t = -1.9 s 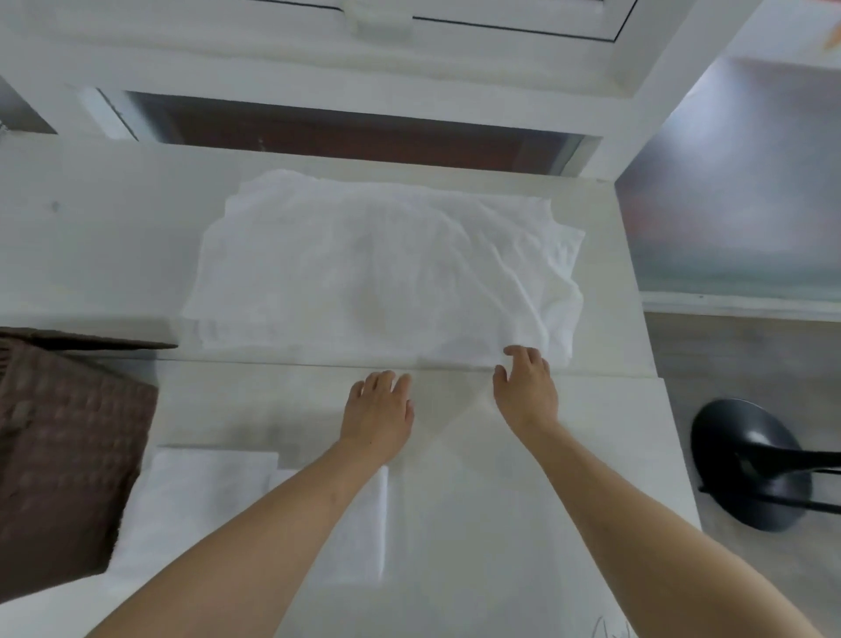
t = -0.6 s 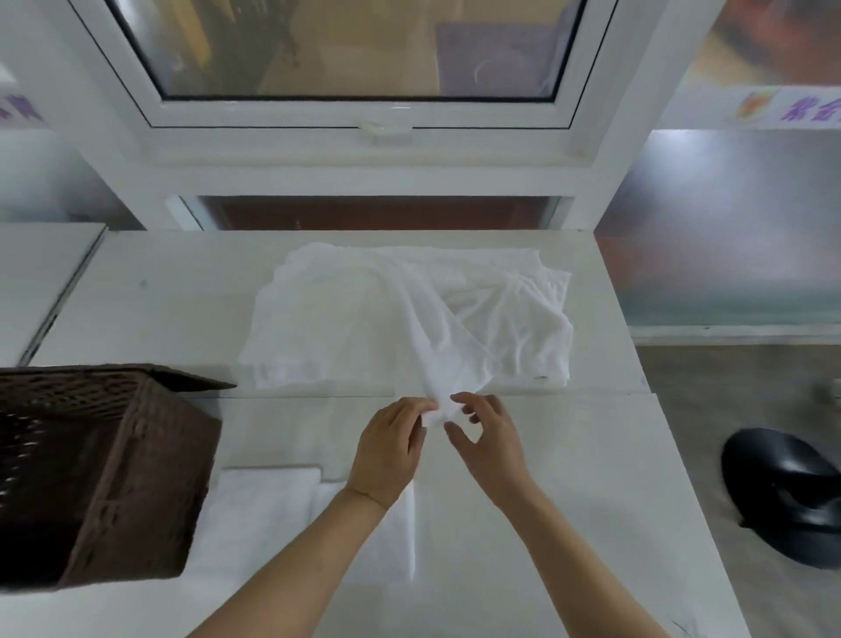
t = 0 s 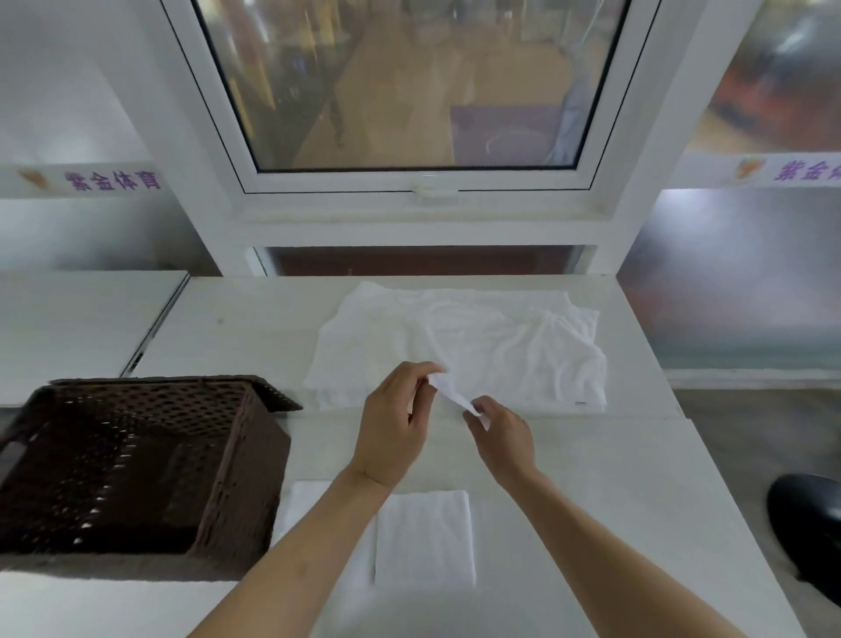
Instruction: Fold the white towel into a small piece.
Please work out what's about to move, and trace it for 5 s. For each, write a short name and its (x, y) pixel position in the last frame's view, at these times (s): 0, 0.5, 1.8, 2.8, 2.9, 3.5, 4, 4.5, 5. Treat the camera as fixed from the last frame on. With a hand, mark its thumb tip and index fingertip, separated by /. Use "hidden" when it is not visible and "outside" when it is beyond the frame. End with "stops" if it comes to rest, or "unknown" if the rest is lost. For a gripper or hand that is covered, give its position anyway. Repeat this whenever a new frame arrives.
white towel: (407, 349) (419, 389) (506, 273) (687, 591) outside outside outside (611, 569) (601, 557)
left hand: (426, 379)/(437, 369) (326, 341)/(344, 338) (382, 86)/(380, 94) (516, 526)/(523, 555) (524, 620)/outside outside (519, 520)/(523, 539) (503, 458)/(504, 475) (490, 451)/(484, 466)
right hand: (469, 415)/(471, 414) (520, 431)/(511, 433) (731, 68)/(707, 98) outside outside outside (785, 558)/(779, 560) (687, 487)/(683, 492) (663, 469)/(667, 479)

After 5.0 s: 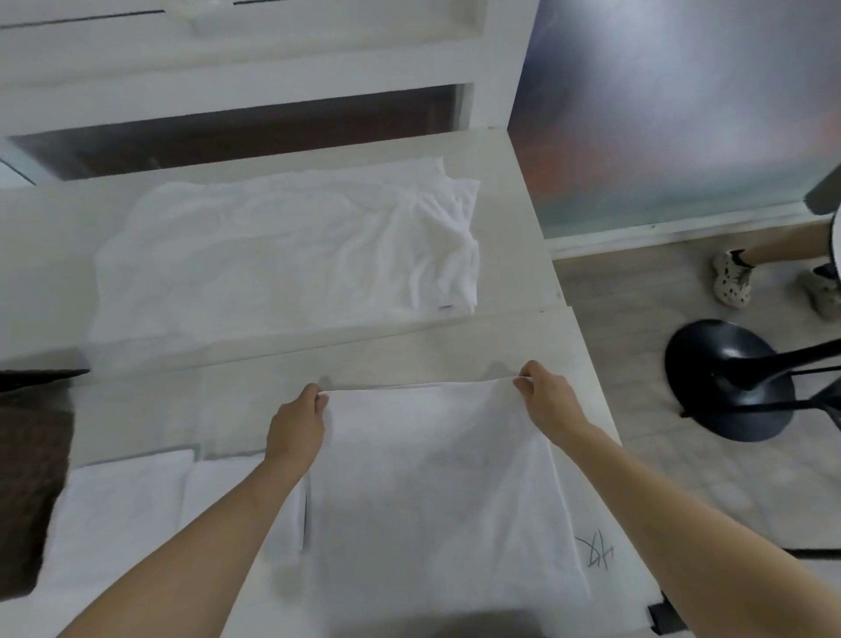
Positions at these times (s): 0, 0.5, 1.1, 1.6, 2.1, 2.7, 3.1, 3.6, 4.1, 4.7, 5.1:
white towel: (440, 493) (436, 497) (434, 503) (437, 501) (445, 524) (443, 484) (447, 487) (461, 514) (474, 511) (439, 342) (446, 468)
left hand: (320, 392)/(314, 410) (343, 433)/(341, 417) (352, 609)/(349, 602) (327, 618)/(331, 602) (316, 516)/(328, 499) (332, 444)/(334, 424) (406, 518)/(409, 472) (423, 488)/(394, 458) (453, 472)/(466, 451) (395, 366)/(381, 351) (389, 523)/(397, 511)
right hand: (524, 377)/(527, 388) (513, 421)/(513, 395) (524, 611)/(527, 585) (556, 589)/(550, 590) (564, 500)/(567, 492) (523, 435)/(524, 420) (474, 469)/(463, 441) (493, 495)/(513, 497) (499, 432)/(494, 437) (493, 345)/(486, 326) (493, 510)/(486, 490)

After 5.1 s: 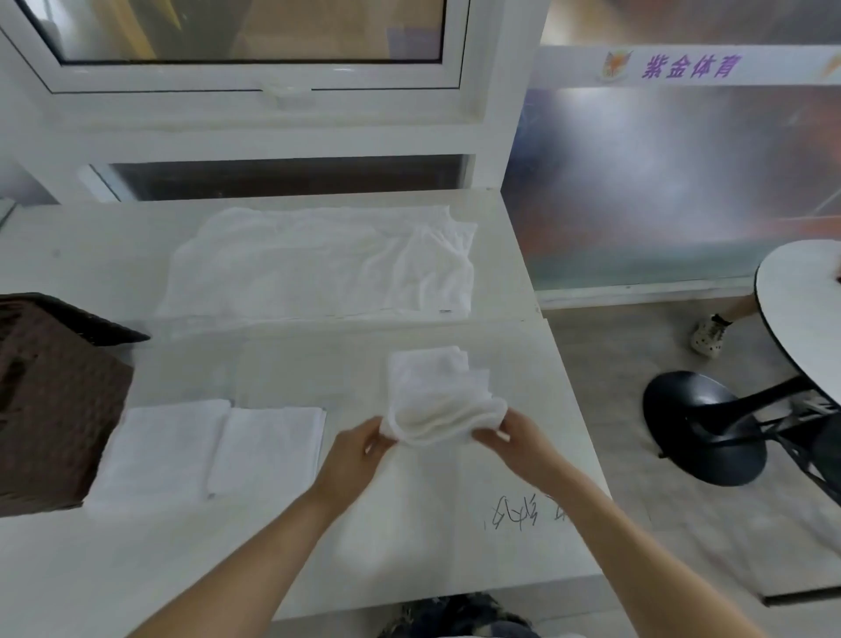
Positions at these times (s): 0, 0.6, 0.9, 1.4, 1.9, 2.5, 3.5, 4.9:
white towel: (440, 397) (435, 426) (435, 427) (438, 421) (438, 421) (434, 436) (349, 426) (150, 449)
left hand: (395, 431)/(401, 428) (400, 411)/(399, 433) (399, 407)/(388, 401) (426, 422)/(416, 397) (424, 433)/(420, 398) (402, 437)/(397, 420) (304, 441)/(279, 413) (70, 521)/(89, 473)
right hand: (474, 430)/(470, 415) (472, 426)/(476, 433) (470, 416)/(476, 427) (472, 421)/(470, 395) (447, 433)/(451, 400) (461, 434)/(474, 410) (380, 400)/(400, 378) (171, 447)/(187, 410)

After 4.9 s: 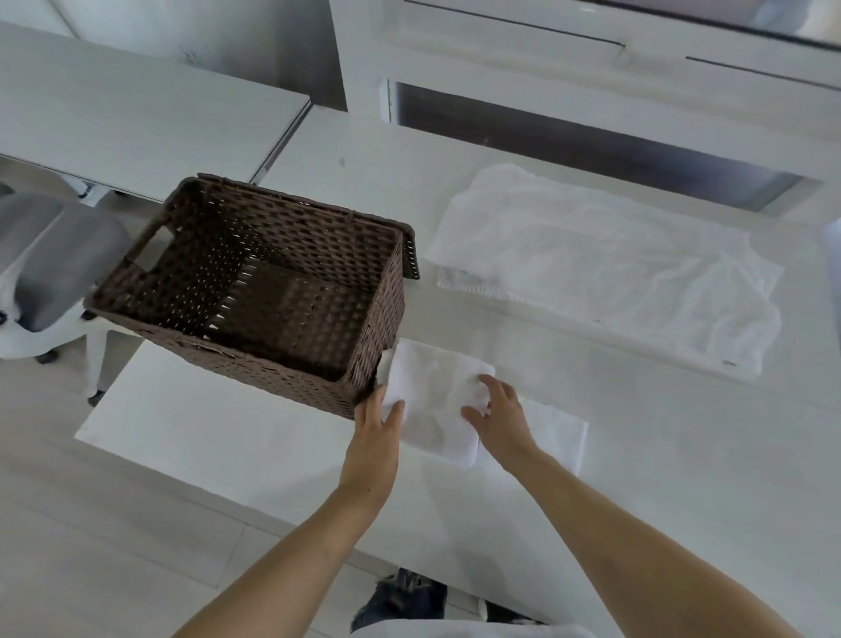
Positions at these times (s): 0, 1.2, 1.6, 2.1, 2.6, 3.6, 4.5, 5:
white towel: (605, 270) (605, 270) (605, 270) (589, 263) (610, 256) (615, 262) (753, 314) (760, 238)
left hand: (379, 443)/(397, 407) (563, 360)/(557, 338) (635, 347)/(628, 333) (650, 352)/(645, 342) (691, 343)/(690, 329) (785, 339)/(769, 337) outside/(838, 172) outside
right hand: (465, 410)/(477, 378) (641, 373)/(637, 360) (736, 359)/(738, 350) (752, 365)/(749, 359) (789, 349)/(786, 340) (711, 380)/(719, 358) outside outside

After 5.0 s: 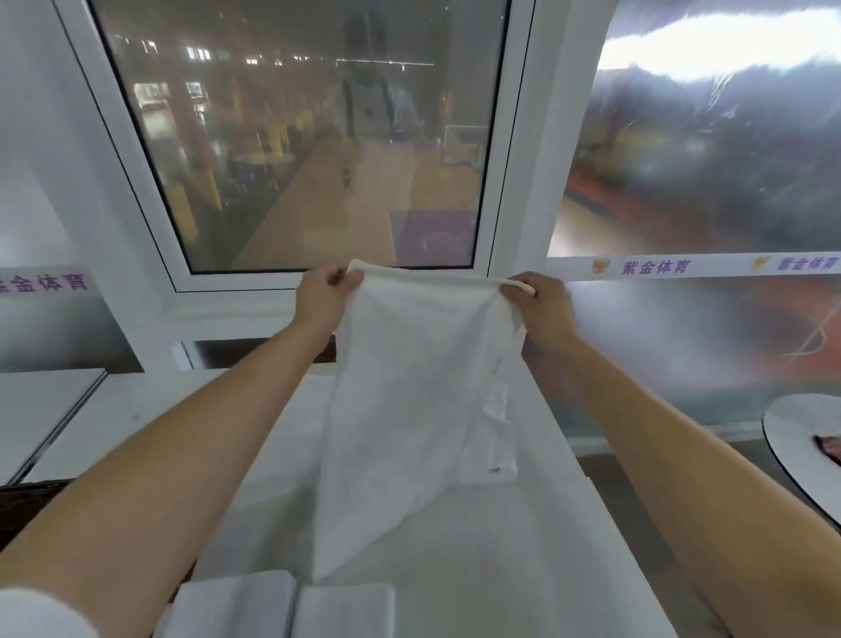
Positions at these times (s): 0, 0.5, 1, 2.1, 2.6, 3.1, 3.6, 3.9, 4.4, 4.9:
white towel: (407, 395) (447, 316) (457, 357) (576, 624) outside outside (501, 623) (495, 623) (493, 623) (500, 628)
left hand: (358, 274)/(353, 290) (381, 165)/(385, 175) (401, 210)/(404, 216) (492, 614)/outside outside (464, 593)/(471, 617) (430, 525)/(429, 541) (423, 522)/(420, 537) (413, 520)/(411, 518) (466, 625)/(466, 605)
right hand: (505, 288)/(501, 292) (563, 161)/(560, 164) (546, 212)/(545, 217) (739, 599)/(750, 628) outside (624, 556)/(636, 575) (555, 503)/(554, 512) (535, 511)/(541, 523) (520, 504)/(526, 497) (565, 608)/(570, 604)

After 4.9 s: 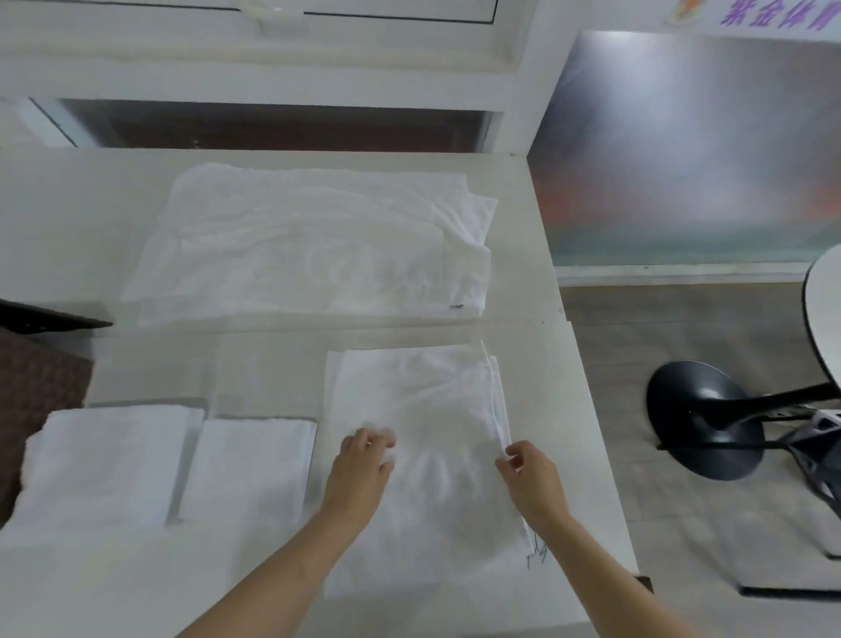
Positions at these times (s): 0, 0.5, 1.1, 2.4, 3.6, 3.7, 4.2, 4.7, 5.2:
white towel: (427, 467) (424, 474) (424, 476) (438, 473) (439, 478) (440, 480) (455, 498) (446, 422) (455, 450)
left hand: (386, 467)/(390, 449) (397, 542)/(403, 490) (383, 587)/(390, 547) (351, 421)/(358, 403) (407, 489)/(388, 449) (402, 483)/(383, 447) (437, 465)/(434, 452) (428, 402)/(425, 383) (412, 506)/(413, 496)
right hand: (500, 458)/(508, 452) (521, 525)/(526, 537) (494, 592)/(489, 550) (516, 420)/(522, 419) (485, 490)/(500, 482) (479, 487)/(484, 460) (481, 468)/(487, 451) (499, 392)/(487, 380) (512, 495)/(509, 488)

